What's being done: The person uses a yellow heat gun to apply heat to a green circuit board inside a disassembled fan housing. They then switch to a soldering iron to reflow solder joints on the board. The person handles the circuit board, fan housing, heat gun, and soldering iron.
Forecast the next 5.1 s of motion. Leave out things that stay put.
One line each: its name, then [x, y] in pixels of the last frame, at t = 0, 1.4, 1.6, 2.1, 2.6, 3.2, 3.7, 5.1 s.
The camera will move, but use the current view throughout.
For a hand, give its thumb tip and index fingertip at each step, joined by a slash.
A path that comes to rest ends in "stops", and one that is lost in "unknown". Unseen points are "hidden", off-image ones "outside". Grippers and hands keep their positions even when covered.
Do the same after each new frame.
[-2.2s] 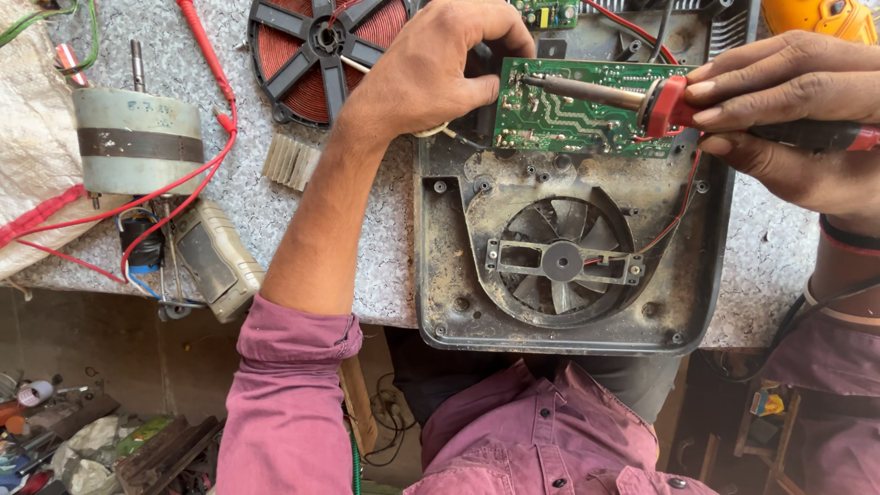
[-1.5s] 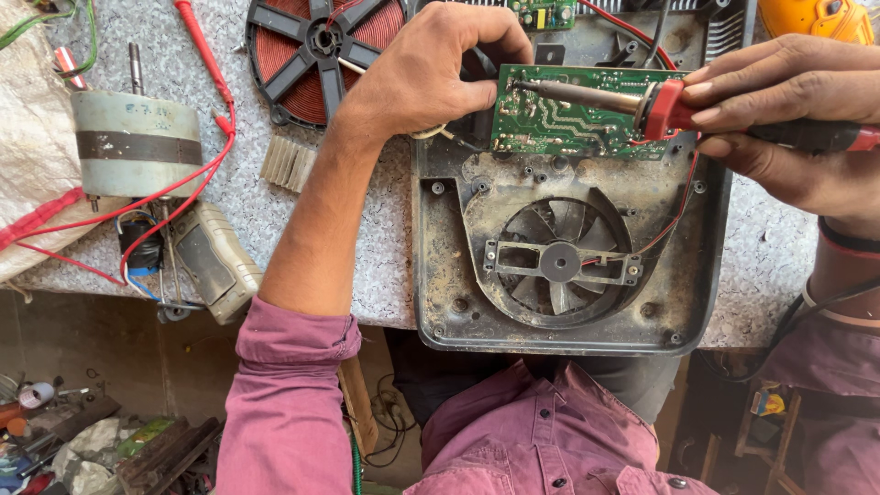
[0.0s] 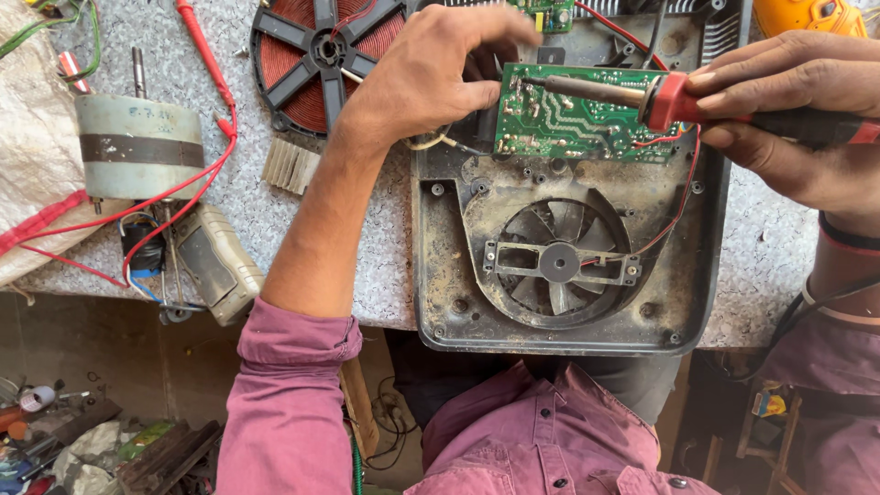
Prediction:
red and black soldering iron: [687, 104] [678, 106] [676, 112] [677, 105] [679, 108] [687, 103] [765, 37] outside
left hand: [500, 86]/[526, 54] [497, 83]/[514, 61] [498, 84]/[514, 63] [496, 86]/[514, 63] [498, 83]/[506, 66] [498, 73]/[502, 62] [478, 10]/[481, 21] outside
right hand: [705, 136]/[713, 105] [694, 130]/[705, 102] [692, 138]/[702, 109] [693, 124]/[701, 99] [697, 123]/[703, 98] [709, 125]/[719, 99] [800, 71]/[801, 57] outside

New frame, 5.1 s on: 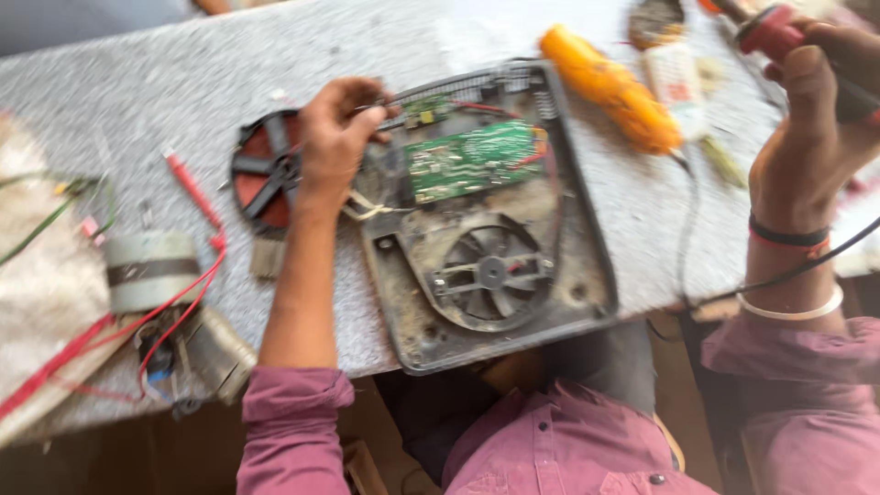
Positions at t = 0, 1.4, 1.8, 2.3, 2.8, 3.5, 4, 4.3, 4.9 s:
small black electronic component: [377, 106] [335, 235] [415, 240] [415, 212] [535, 196] [531, 205] [529, 202] stops
grey digital multimeter: [220, 352] [220, 352] [220, 352] [220, 352] [220, 352] [271, 275] [280, 275] [270, 283] [258, 300]
left hand: [377, 109]/[379, 89] [350, 240]/[327, 219] [375, 248]/[347, 216] [386, 267]/[350, 231] [275, 354]/[211, 348] [202, 292]/[224, 281] [296, 316]/[238, 307] [252, 317]/[207, 299] [292, 285]/[246, 304]

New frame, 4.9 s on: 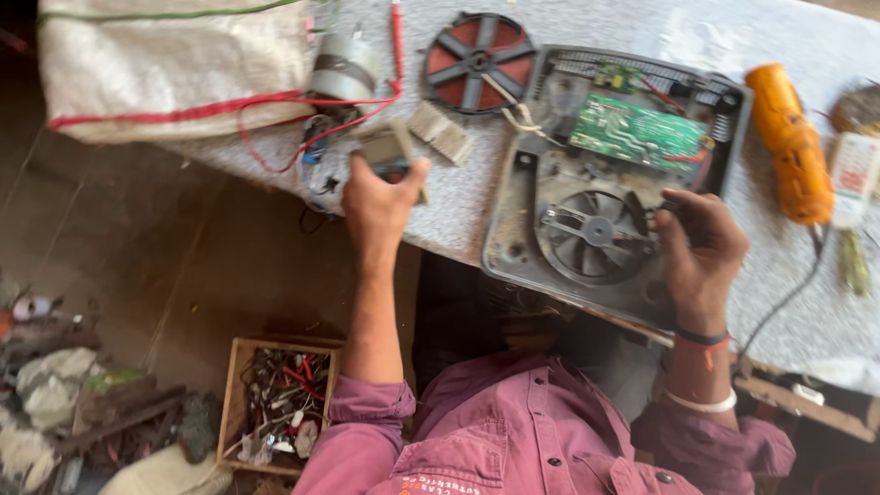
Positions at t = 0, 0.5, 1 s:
grey digital multimeter: [392, 159] [396, 140] [389, 150]
left hand: [424, 164]/[379, 158] [418, 144]/[377, 136] [351, 123]/[366, 102]

